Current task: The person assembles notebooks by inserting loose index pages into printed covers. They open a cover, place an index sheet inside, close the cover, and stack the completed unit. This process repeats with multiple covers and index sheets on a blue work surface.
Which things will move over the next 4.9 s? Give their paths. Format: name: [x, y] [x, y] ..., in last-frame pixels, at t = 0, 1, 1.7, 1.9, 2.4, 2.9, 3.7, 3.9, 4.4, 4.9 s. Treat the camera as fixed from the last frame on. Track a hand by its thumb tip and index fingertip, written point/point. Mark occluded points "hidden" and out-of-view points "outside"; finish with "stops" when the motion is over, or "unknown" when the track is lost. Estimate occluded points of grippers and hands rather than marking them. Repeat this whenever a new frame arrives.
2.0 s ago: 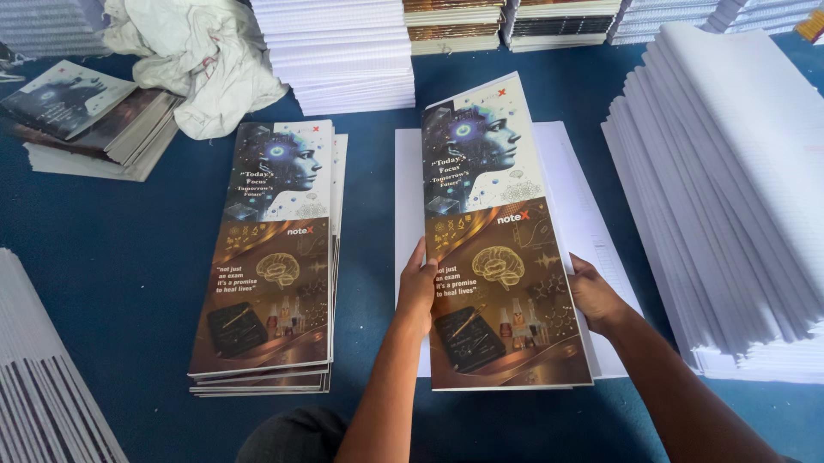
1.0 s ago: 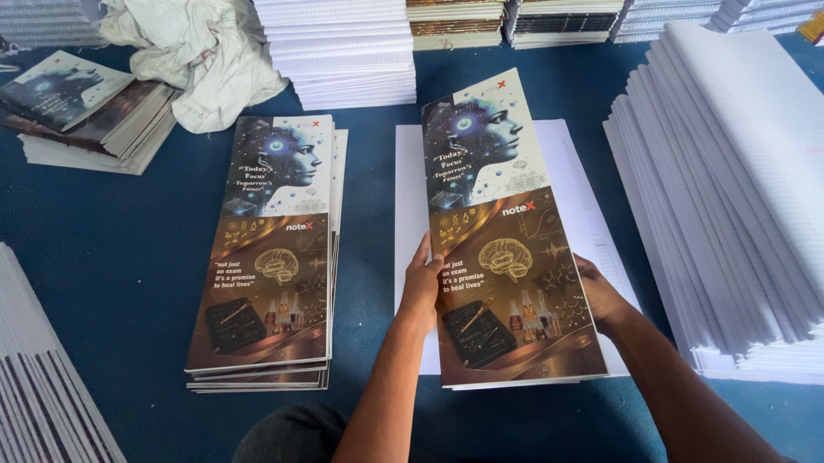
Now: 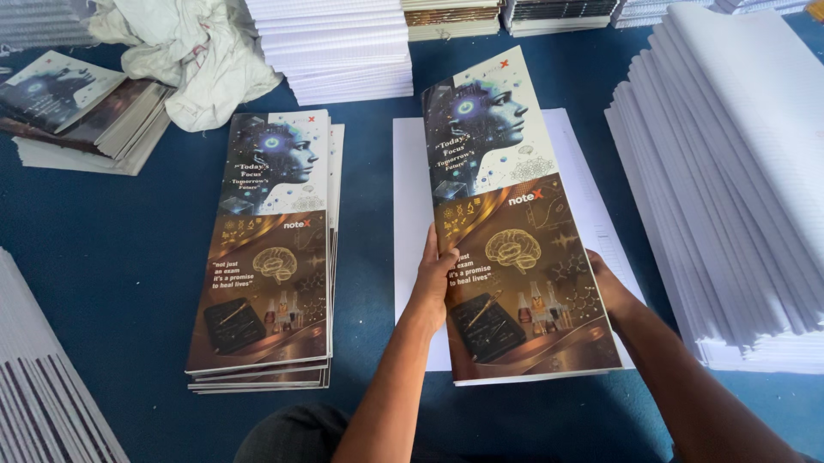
assembled notebook with printed noteX cover: [507, 216] [493, 231] [493, 234] [494, 231] [490, 231] [482, 223] [251, 178] [130, 169] outside outside
left hand: [460, 249]/[437, 220] [451, 260]/[445, 237] [449, 257]/[455, 250] [449, 260]/[458, 257] [459, 290]/[455, 282] [444, 285]/[445, 276] [136, 320]/[159, 303] outside outside outside
right hand: [561, 274]/[552, 259] [542, 285]/[534, 259] [531, 272]/[529, 266] [533, 268]/[533, 264] [524, 271]/[526, 273] [539, 251]/[532, 256] [318, 251]/[304, 246] [183, 251]/[181, 248] outside outside

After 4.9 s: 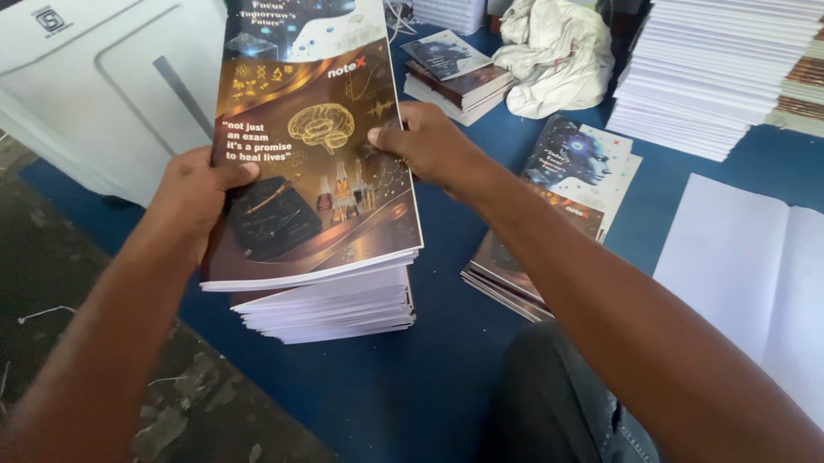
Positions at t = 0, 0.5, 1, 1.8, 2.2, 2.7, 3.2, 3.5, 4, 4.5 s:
assembled notebook with printed noteX cover: [309, 96] [322, 143] [319, 150] [318, 157] [326, 154] [322, 143] [322, 143] [322, 143] hidden hidden
white index sheet: [766, 302] [766, 302] [766, 302] [766, 302] [766, 302] [766, 302] [766, 302] [766, 302] [766, 302] [803, 323]
left hand: [252, 166]/[260, 162] [274, 200]/[280, 197] [271, 206]/[249, 205] [270, 212]/[267, 182] [288, 214]/[277, 200] [495, 118]/[492, 84] [699, 195]/[676, 198] [694, 277]/[684, 277] [673, 331]/[644, 319] [709, 325]/[702, 337]
right hand: [372, 135]/[369, 137] [374, 180]/[378, 183] [373, 190]/[391, 191] [370, 194]/[382, 184] [398, 184]/[416, 174] [543, 180]/[540, 186] [699, 243]/[692, 258] [743, 314]/[741, 317] [735, 412]/[746, 384] [740, 396]/[749, 373]

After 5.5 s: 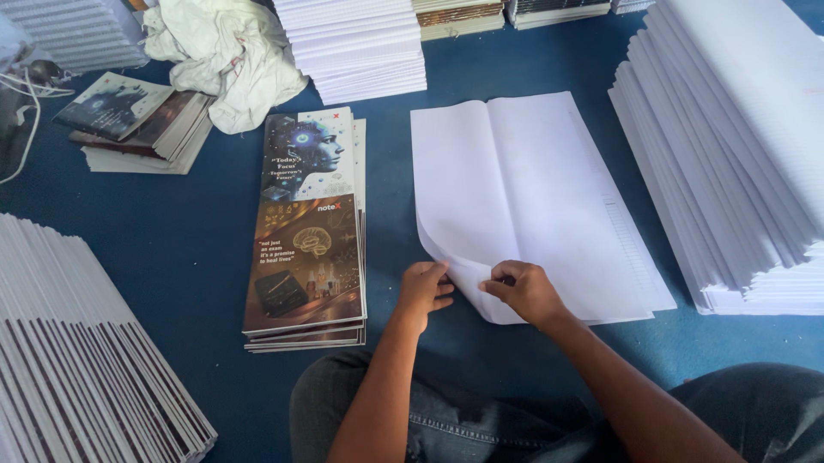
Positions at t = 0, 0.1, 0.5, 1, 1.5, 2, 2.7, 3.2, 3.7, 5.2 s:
folded bundle of white ruled pages: [760, 90] [760, 90] [760, 90] [760, 90] [760, 90] [760, 90] outside outside outside [810, 58]
left hand: [443, 266]/[444, 270] [443, 262]/[446, 270] [438, 263]/[433, 265] [450, 251]/[442, 277] [446, 268]/[446, 268] [448, 269]/[448, 270] [448, 268]/[448, 270] [450, 266]/[451, 268] [450, 265]/[451, 266] [443, 252]/[446, 250]
right hand: [482, 286]/[497, 290] [482, 283]/[495, 289] [490, 276]/[509, 288] [473, 313]/[482, 294] [572, 223]/[575, 212] [759, 180]/[801, 141] [777, 206]/[809, 178] [799, 194]/[813, 180] [763, 171]/[775, 182] [812, 123]/outside

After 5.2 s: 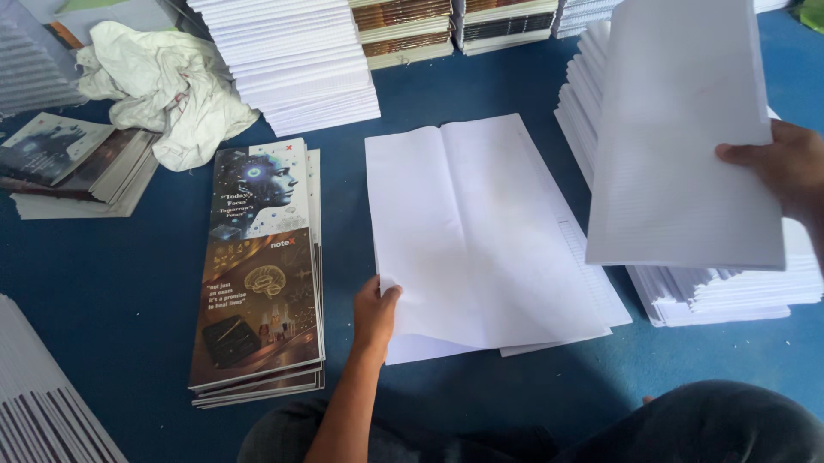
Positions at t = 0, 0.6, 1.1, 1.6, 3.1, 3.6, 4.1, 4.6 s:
white index sheet: [467, 229] [457, 238] [450, 239] [496, 237] [466, 222] [467, 222] [465, 221] [459, 228]
folded bundle of white ruled pages: [682, 129] [535, 207] [521, 223] [546, 230] hidden hidden hidden hidden
left hand: [398, 288]/[403, 285] [399, 284]/[397, 256] [440, 295]/[433, 264] [472, 295]/[465, 269] [419, 260]/[410, 247] [422, 260]/[412, 247] [421, 259]/[412, 245] [410, 253]/[425, 257]
right hand: [731, 152]/[742, 141] [563, 230]/[566, 215] [547, 247]/[554, 236] [545, 254]/[546, 249] [505, 257]/[501, 243] [506, 258]/[500, 244] [504, 265]/[495, 240] [503, 263]/[491, 244]

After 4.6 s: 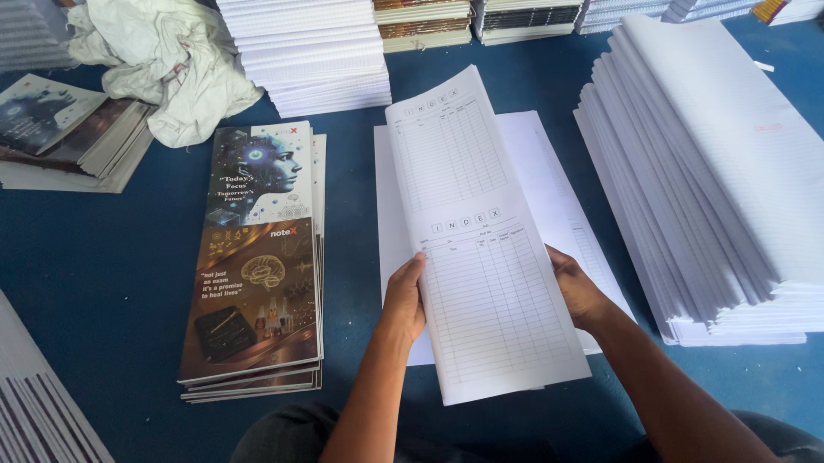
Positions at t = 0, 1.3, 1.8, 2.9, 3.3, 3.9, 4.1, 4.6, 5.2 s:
white index sheet: [476, 229] [474, 251] [469, 246] [472, 241] [469, 248] [464, 254] [472, 236] [498, 245] [499, 247]
left hand: [422, 253]/[436, 256] [440, 270]/[441, 271] [434, 261]/[435, 267] [433, 260]/[442, 266] [433, 268]/[437, 270] [433, 276]/[435, 274] [429, 263]/[435, 265] [411, 258]/[411, 278] [331, 283]/[270, 263]
right hand: [523, 270]/[510, 248] [520, 267]/[513, 271] [518, 269]/[517, 285] [518, 282]/[508, 284] [520, 254]/[509, 266] [492, 279]/[497, 265] [501, 267]/[506, 251] [526, 281]/[532, 269] [527, 282]/[533, 275]

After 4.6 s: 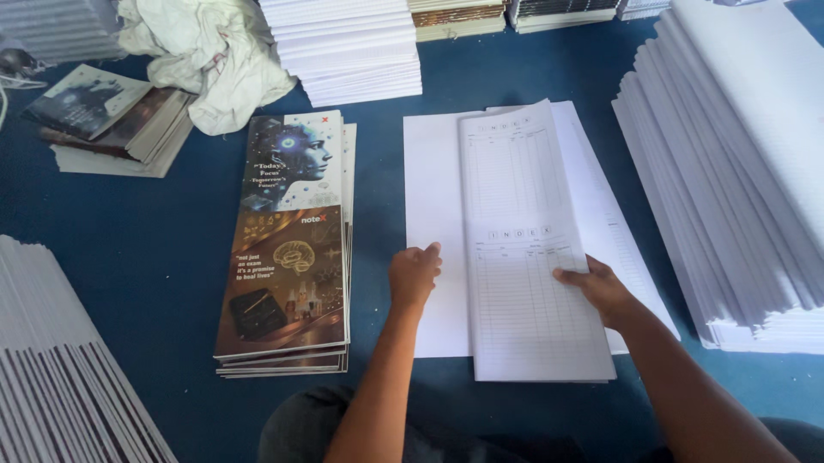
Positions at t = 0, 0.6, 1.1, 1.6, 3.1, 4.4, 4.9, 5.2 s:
white index sheet: [525, 235] [527, 238] [525, 237] [522, 237] [558, 202] [560, 227] [564, 220] [565, 217]
printed noteX cover: [290, 226] [289, 228] [309, 230] [357, 210] [431, 216] [491, 222] [497, 215] [498, 212]
left hand: [437, 246]/[437, 266] [358, 269]/[300, 248] [372, 274]/[336, 261] [399, 240]/[390, 235] [483, 252]/[475, 247] [464, 261]/[451, 241] [436, 252]/[429, 229] [439, 252]/[433, 228]
right hand: [553, 273]/[560, 262] [555, 273]/[561, 267] [554, 274]/[562, 266] [551, 273]/[557, 263] [590, 237]/[599, 221] [545, 256]/[542, 244] [549, 253]/[544, 240] [550, 250]/[544, 240]

